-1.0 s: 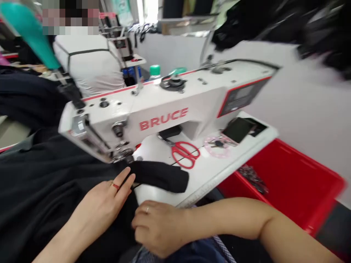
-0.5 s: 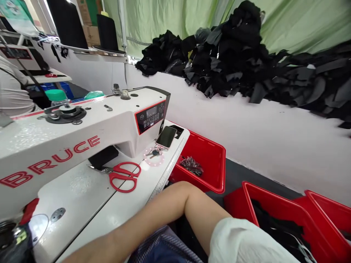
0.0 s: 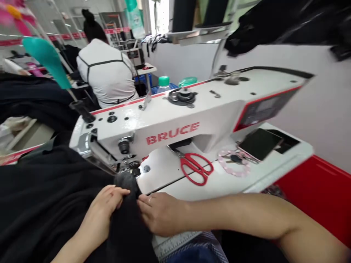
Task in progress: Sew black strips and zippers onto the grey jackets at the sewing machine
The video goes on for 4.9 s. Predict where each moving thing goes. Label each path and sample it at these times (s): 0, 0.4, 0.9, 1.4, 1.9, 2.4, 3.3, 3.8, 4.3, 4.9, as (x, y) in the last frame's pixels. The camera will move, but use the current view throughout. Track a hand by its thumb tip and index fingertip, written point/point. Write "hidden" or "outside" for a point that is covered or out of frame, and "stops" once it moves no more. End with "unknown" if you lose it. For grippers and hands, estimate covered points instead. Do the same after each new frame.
black fabric strip: (129, 223) (139, 228) (112, 220) (118, 221) (127, 222) (134, 225) (127, 215) (132, 213) (131, 215) (135, 213)
dark grey jacket: (49, 197) (37, 211) (37, 203) (37, 205) (42, 207) (42, 208) (42, 196) (37, 203) (30, 209) (35, 209)
left hand: (112, 204)/(127, 194) (128, 209)/(140, 194) unknown
right hand: (142, 217)/(142, 212) (143, 225)/(142, 220) (137, 189)/(135, 192) (134, 211)/(131, 206) (141, 230)/(142, 226) (140, 239)/(135, 222) (148, 218)/(144, 217) (139, 223)/(139, 226) unknown

